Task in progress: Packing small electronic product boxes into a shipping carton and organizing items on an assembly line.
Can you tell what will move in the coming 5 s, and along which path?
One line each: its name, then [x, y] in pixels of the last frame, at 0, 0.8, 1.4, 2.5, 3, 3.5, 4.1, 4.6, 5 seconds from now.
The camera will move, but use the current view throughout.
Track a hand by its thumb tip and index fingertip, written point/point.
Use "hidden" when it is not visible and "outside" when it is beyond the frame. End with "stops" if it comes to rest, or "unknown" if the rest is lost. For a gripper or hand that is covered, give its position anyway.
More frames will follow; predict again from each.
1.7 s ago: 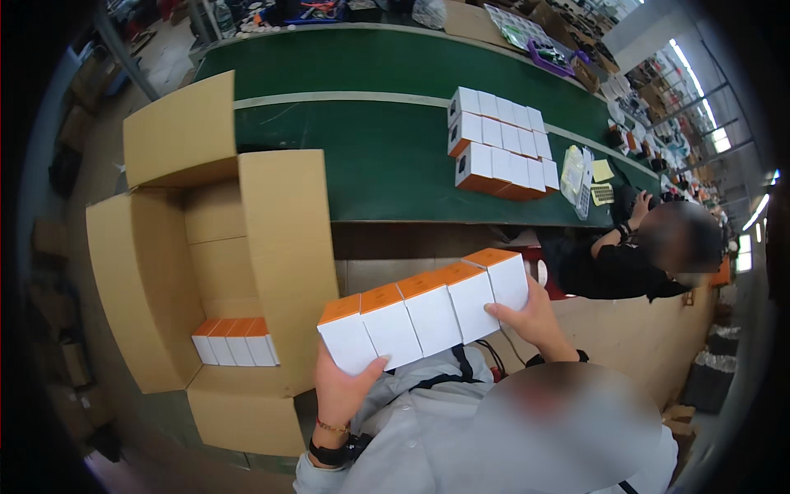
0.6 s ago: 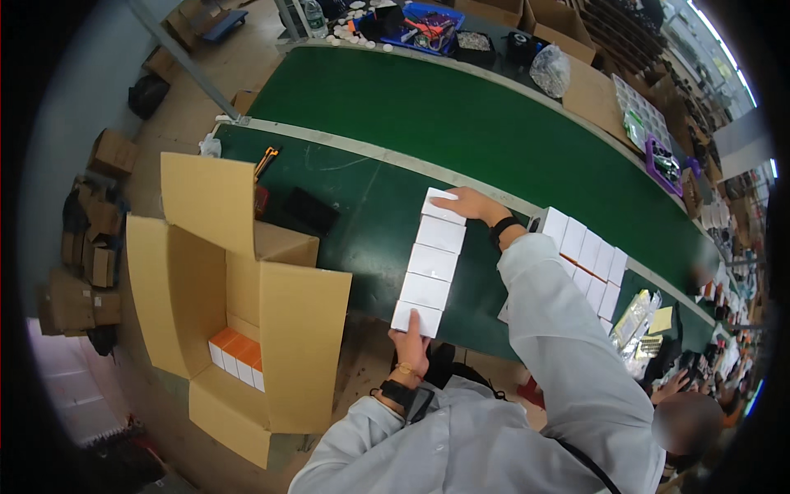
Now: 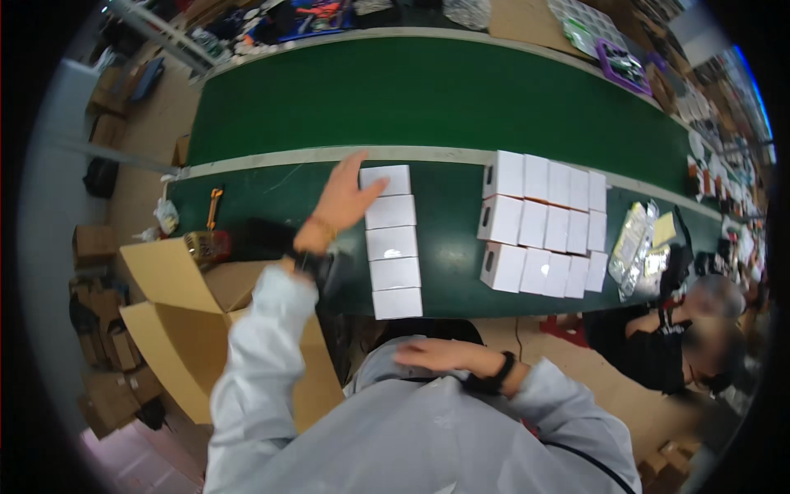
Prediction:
row of five white and orange boxes: [393, 242] [412, 178] [411, 167] stops
row of five white and orange boxes: [258, 394] [258, 394] [258, 394] [293, 363] [291, 369] [295, 367] [256, 388] [293, 420] [295, 409]
left hand: [379, 185]/[368, 160] [355, 171]/[340, 174] [352, 438]/[348, 425] [258, 377]/[242, 369] [260, 384]/[243, 374] [262, 374]/[247, 362] [235, 409]/[219, 406] [289, 443]/[284, 444] [296, 436]/[285, 430]
right hand: [395, 354]/[398, 356] [456, 199]/[486, 188] [396, 398]/[387, 396] [311, 372]/[330, 365] [311, 374]/[334, 365] [305, 375]/[326, 363] [268, 394]/[283, 373] [282, 412]/[287, 396] [290, 396]/[285, 381]

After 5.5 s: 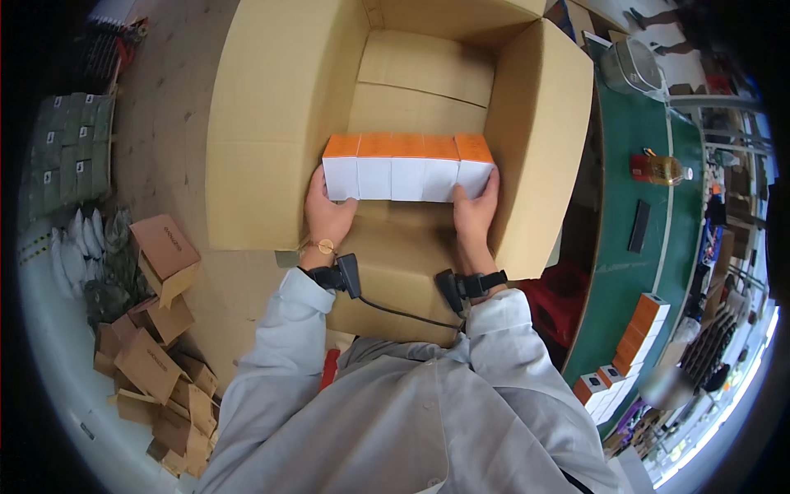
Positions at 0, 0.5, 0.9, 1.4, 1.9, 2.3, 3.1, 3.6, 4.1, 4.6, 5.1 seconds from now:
row of five white and orange boxes: [407, 168] [412, 151] [407, 185] [403, 174] [409, 175] [411, 170] [562, 365] [602, 398] [609, 341] [615, 345] [615, 345]
large open cardboard carton: [410, 148] [410, 148] [410, 148] [410, 148] [410, 148] [410, 148] [410, 148] [410, 148] [410, 148] [410, 148] [378, 144]
left hand: [354, 192]/[337, 161] [325, 205]/[284, 163] [352, 197]/[326, 174] [361, 179]/[345, 174] [367, 183]/[358, 188] [382, 183]/[371, 182] [407, 372]/[382, 348] [598, 384]/[612, 359] [622, 324]/[620, 302] [591, 304]/[594, 278] [434, 255]/[423, 248]
right hand: [459, 186]/[489, 163] [474, 202]/[523, 177] [452, 189]/[480, 175] [441, 148]/[479, 157] [439, 136]/[475, 129] [434, 149]/[471, 134] [559, 415]/[632, 394] [591, 419]/[597, 423] [599, 363]/[595, 378] [590, 392]/[604, 388] [531, 413]/[547, 395]

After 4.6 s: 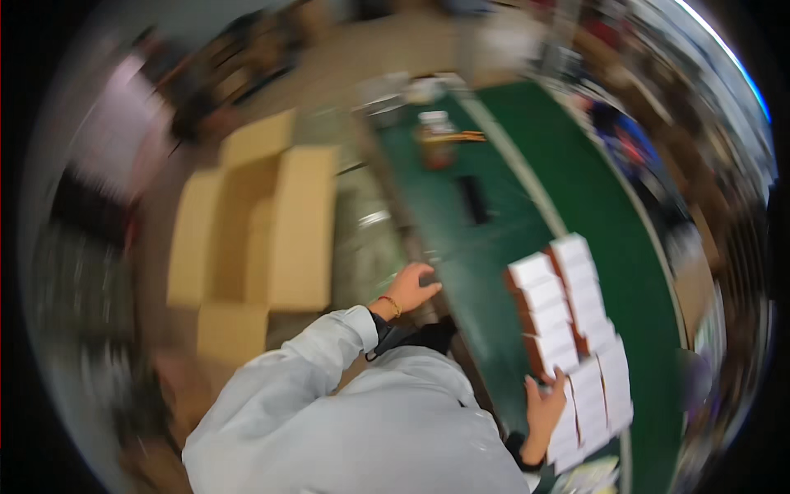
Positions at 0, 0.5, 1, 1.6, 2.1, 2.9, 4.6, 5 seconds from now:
large open cardboard carton: [247, 235] [237, 256] [227, 376] [122, 414] [112, 432] hidden hidden hidden
yellow and black utility knife: hidden hidden hidden hidden hidden hidden [576, 447] [608, 446]
left hand: [429, 286]/[418, 263] [278, 305]/[277, 306] [254, 450]/[254, 446] outside [325, 477]/[332, 480] [340, 423]/[349, 417] [578, 434]/[590, 432] [628, 404]/[637, 403]
right hand: [525, 380]/[553, 366] [433, 429]/[444, 401] [262, 395]/[268, 399] [124, 409]/[133, 415] [224, 469]/[228, 470] outside [563, 447]/[569, 452] [603, 450]/[598, 445]

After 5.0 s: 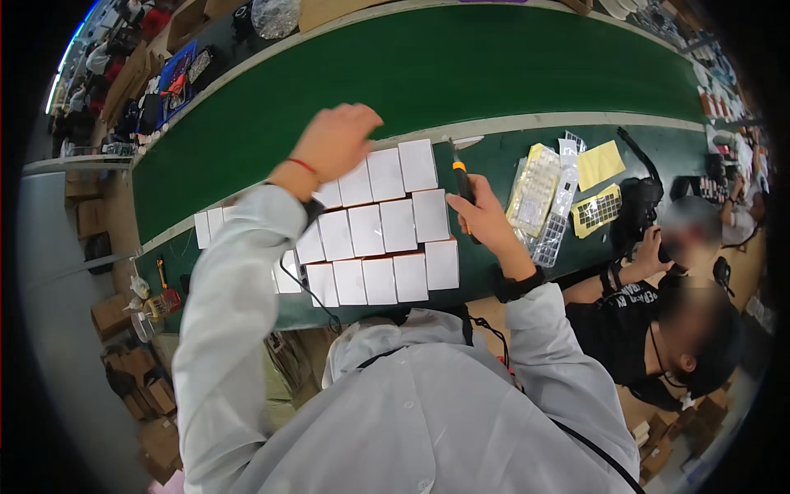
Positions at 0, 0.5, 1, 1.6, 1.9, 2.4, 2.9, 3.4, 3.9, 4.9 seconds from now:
yellow and black utility knife: [462, 177] [445, 182] [455, 193] [421, 188] [420, 182] [385, 190] [395, 195] [361, 190] [341, 200] [349, 232]
left hand: [372, 154]/[383, 131] [421, 194]/[425, 161] [412, 191]/[409, 155] unknown
right hand: [456, 193]/[453, 191] [442, 196]/[449, 195] [448, 210]/[457, 215] [418, 208]/[428, 201] [417, 201]/[425, 196] [383, 211]/[391, 203] [395, 214]/[405, 210] [358, 209]/[369, 203] [341, 219]/[353, 216] [343, 256]/[353, 250]

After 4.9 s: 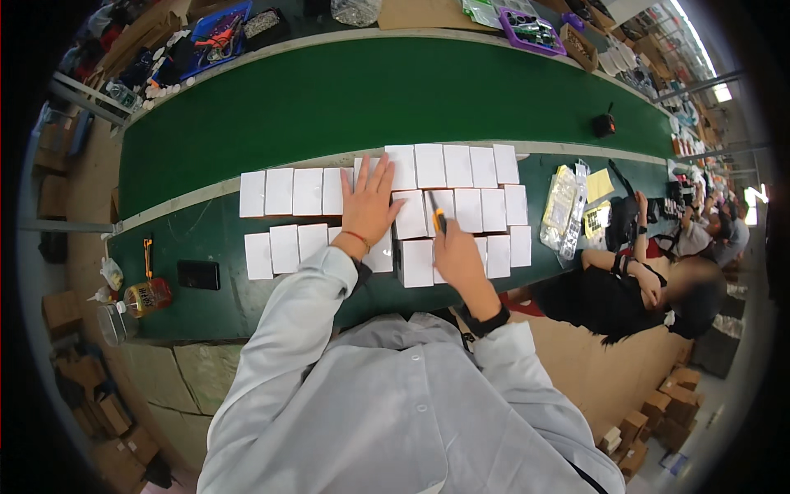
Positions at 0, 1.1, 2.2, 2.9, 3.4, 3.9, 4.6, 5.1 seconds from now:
yellow and black utility knife: [439, 216] [432, 227] [458, 293] [467, 277] [475, 270] [459, 229] [478, 233] [480, 218]
left hand: [400, 205]/[394, 169] [409, 240]/[411, 207] [424, 276]/[434, 245] unknown
right hand: [433, 238]/[438, 235] [429, 247]/[437, 238] [458, 309]/[465, 301] [466, 294]/[472, 283] [470, 288]/[477, 277] [457, 246]/[464, 239] [478, 250]/[483, 249] [474, 239]/[481, 236]

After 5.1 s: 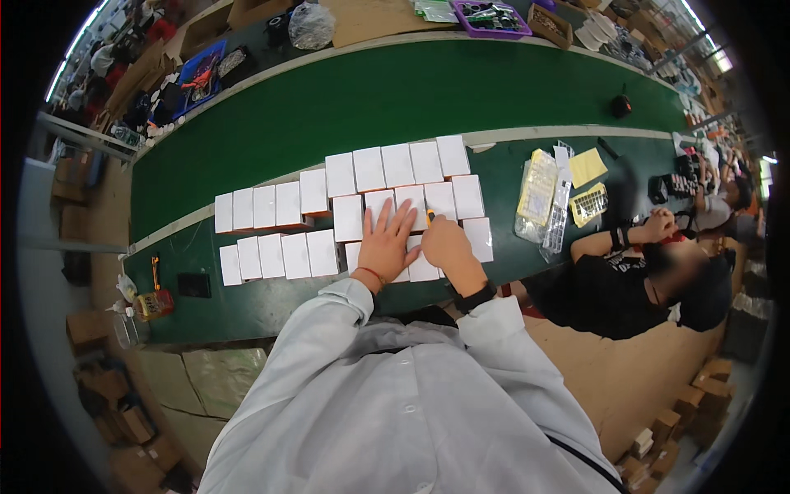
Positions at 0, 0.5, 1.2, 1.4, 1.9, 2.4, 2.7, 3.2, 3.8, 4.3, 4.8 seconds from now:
yellow and black utility knife: [431, 215] [440, 269] [457, 278] [465, 264] [467, 267] [467, 263] [469, 276] [456, 214] [487, 207] [483, 210] [482, 212]
left hand: [418, 249]/[414, 212] [414, 245]/[409, 210] [418, 252]/[423, 219] [441, 278]/[451, 246] unknown
right hand: [426, 237]/[435, 233] [440, 287]/[447, 283] [458, 295]/[465, 292] [463, 279]/[470, 276] [465, 282]/[473, 279] [464, 280]/[472, 275] [472, 284]/[480, 284] [454, 230]/[461, 226] [484, 222]/[489, 221] [481, 225]/[487, 221] [480, 227]/[487, 224]

